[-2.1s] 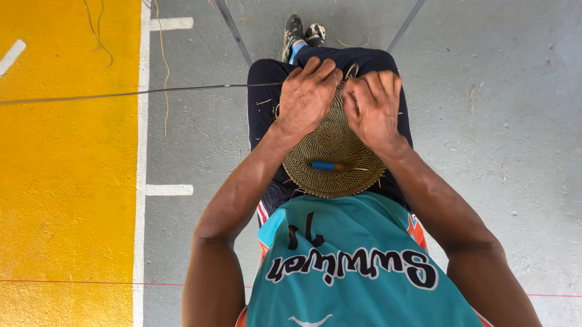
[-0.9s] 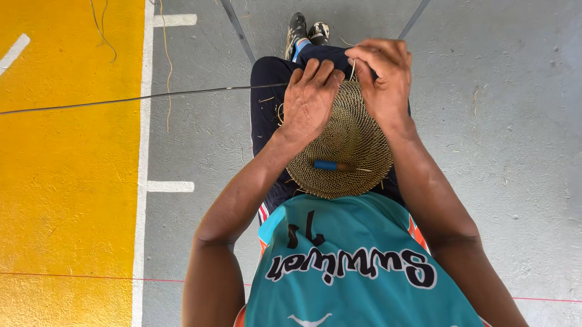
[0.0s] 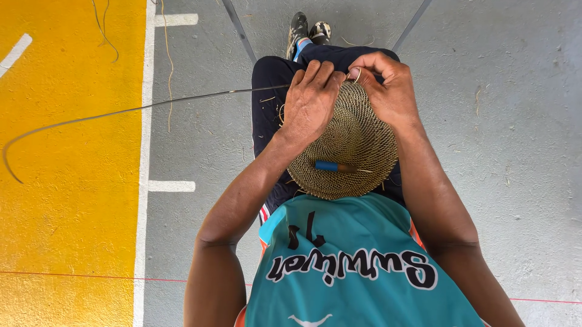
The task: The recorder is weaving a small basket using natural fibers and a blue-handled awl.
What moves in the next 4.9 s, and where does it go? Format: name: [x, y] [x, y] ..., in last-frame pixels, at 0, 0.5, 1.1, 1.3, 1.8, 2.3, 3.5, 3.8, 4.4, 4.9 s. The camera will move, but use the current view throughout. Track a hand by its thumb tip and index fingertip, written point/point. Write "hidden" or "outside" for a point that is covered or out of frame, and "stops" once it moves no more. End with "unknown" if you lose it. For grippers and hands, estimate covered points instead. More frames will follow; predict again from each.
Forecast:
long dark fiber strand: [141, 108] [142, 111] [140, 109] [142, 96] [143, 110] [136, 124] [142, 122] [142, 128] [147, 140] [139, 142]
left hand: [336, 85]/[337, 76] [336, 83]/[335, 76] [333, 81]/[331, 75] [332, 84]/[334, 74] [336, 95]/[324, 82] [343, 100]/[311, 97] [323, 83]/[328, 74] [330, 85]/[330, 77] [326, 91]/[332, 80] [326, 88]/[325, 83]
right hand: [353, 70]/[353, 70] [355, 73]/[350, 74] [344, 102]/[344, 101] [355, 106]/[362, 101] [361, 88]/[370, 83] [356, 95]/[364, 92] [353, 82]/[355, 78] [349, 84]/[353, 80] [352, 77]/[357, 76] [344, 73]/[341, 66]

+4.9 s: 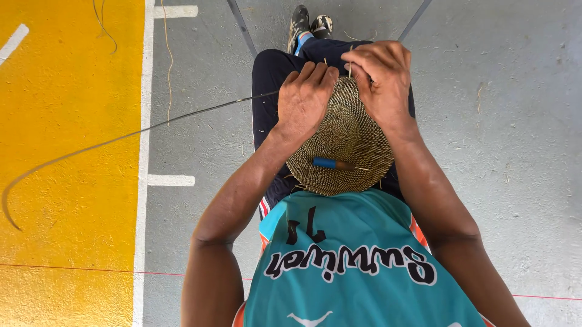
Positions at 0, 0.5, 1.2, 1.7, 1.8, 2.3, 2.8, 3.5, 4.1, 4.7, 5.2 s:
right hand: [348, 64]/[346, 56] [353, 64]/[354, 61] [367, 78]/[353, 60] [370, 75]/[377, 77] [362, 73]/[369, 66] [350, 68]/[359, 67] [340, 75]/[341, 62] [343, 71]/[342, 66] [343, 68]/[339, 68] [336, 93]/[340, 89] [339, 77]/[343, 77]

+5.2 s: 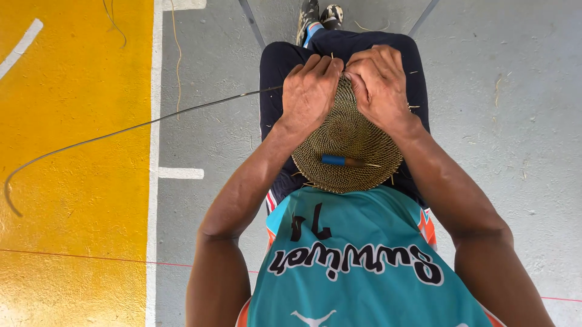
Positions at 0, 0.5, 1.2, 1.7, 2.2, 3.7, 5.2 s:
small woven basket: [346, 134] [348, 133] [346, 136] [356, 136] [348, 129] [363, 122] [319, 100]
blue-handled awl: [344, 161] [344, 161] [344, 161] [344, 161] [344, 161] [412, 23] outside
long dark fiber strand: [136, 126] [139, 119] [125, 107] [169, 106] [172, 113] [179, 107] [204, 79]
left hand: [336, 71]/[333, 67] [348, 72]/[334, 64] [331, 75]/[330, 63] [343, 79]/[337, 73] [333, 77]/[328, 66] [354, 81]/[356, 70] [287, 37]/[282, 33]
right hand: [346, 71]/[350, 72] [348, 61]/[347, 62] [342, 76]/[347, 68] [351, 65]/[355, 64] [352, 101]/[356, 98] [400, 31]/[406, 21] [419, 54]/[389, 61]

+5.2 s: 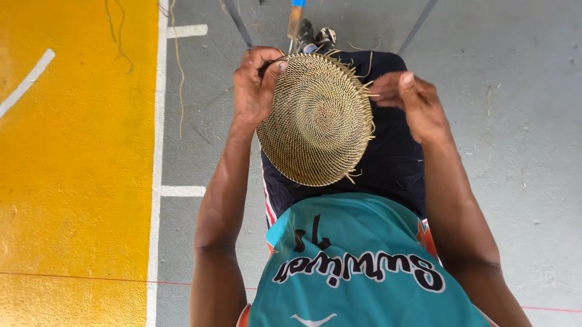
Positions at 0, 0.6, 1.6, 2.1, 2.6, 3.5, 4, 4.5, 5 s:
small woven basket: [316, 119] [309, 117] [330, 118] [348, 88] [335, 73] [311, 74] [318, 93] [317, 105] [317, 99]
blue-handled awl: [296, 14] [305, 18] [320, 23] [345, 10] [339, 32] [359, 25] [357, 15] [365, 35] [355, 30]
long dark fiber strand: [207, 103] [209, 101] [146, 137] [222, 74] [298, 12] [308, 3] [312, 22] [332, 46] [324, 39]
left hand: [284, 63]/[280, 59] [286, 63]/[282, 60] [309, 72]/[304, 64] [274, 103]/[263, 85] [261, 65]/[282, 58] [244, 64]/[268, 55] [256, 86]/[271, 57] [271, 101]/[279, 67] [276, 91]/[283, 67]
right hand: [407, 76]/[381, 82] [370, 75]/[374, 61] [367, 88]/[370, 69] [392, 62]/[388, 53] [391, 63]/[385, 63] [363, 88]/[366, 73] [373, 93]/[380, 74] [307, 174]/[305, 160] [299, 164]/[301, 153]

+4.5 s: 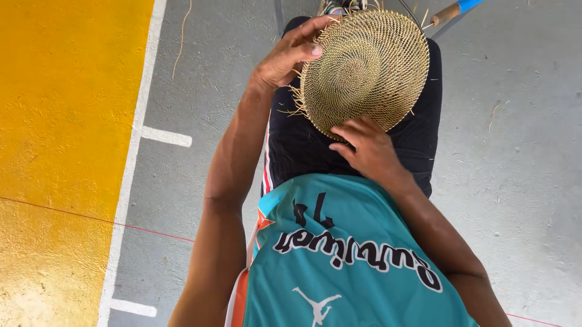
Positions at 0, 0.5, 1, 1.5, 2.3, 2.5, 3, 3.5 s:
small woven basket: [366, 74] [367, 67] [369, 70] [387, 109] [380, 119] [381, 120] [389, 118] [387, 121]
blue-handled awl: [457, 9] [444, 1] outside [496, 32] [467, 29] [459, 31] [473, 34] [469, 35]
long dark fiber strand: [409, 11] [402, 0] outside outside outside outside [213, 19] [227, 59]
left hand: [318, 55]/[333, 18] [324, 45]/[334, 20] [317, 50]/[328, 27] [336, 87]/[336, 49] [403, 73]/[374, 66] [399, 73]/[379, 59] [404, 70]/[393, 57] [402, 70]/[401, 61]
right hand: [331, 146]/[333, 130] [326, 133]/[332, 122] [339, 134]/[344, 120] [442, 73]/[452, 65] [420, 80]/[428, 73] [417, 80]/[422, 71] [420, 77]/[433, 73] [423, 77]/[434, 74]

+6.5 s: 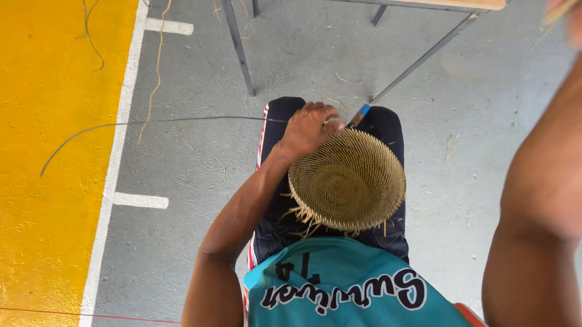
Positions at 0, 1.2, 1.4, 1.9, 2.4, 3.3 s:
long dark fiber strand: [155, 121] [194, 106] stops
long pale fiber strip: hidden [340, 104] [329, 104] [271, 111] [326, 127] [307, 124]
small wooden-handled knife: hidden [492, 174] [518, 171] [418, 125] [397, 114] [379, 122]
left hand: [343, 125]/[335, 115] [189, 23]/[186, 42] outside/[76, 26] [372, 144]/[374, 125] [354, 114]/[364, 116] [361, 123]/[365, 137]

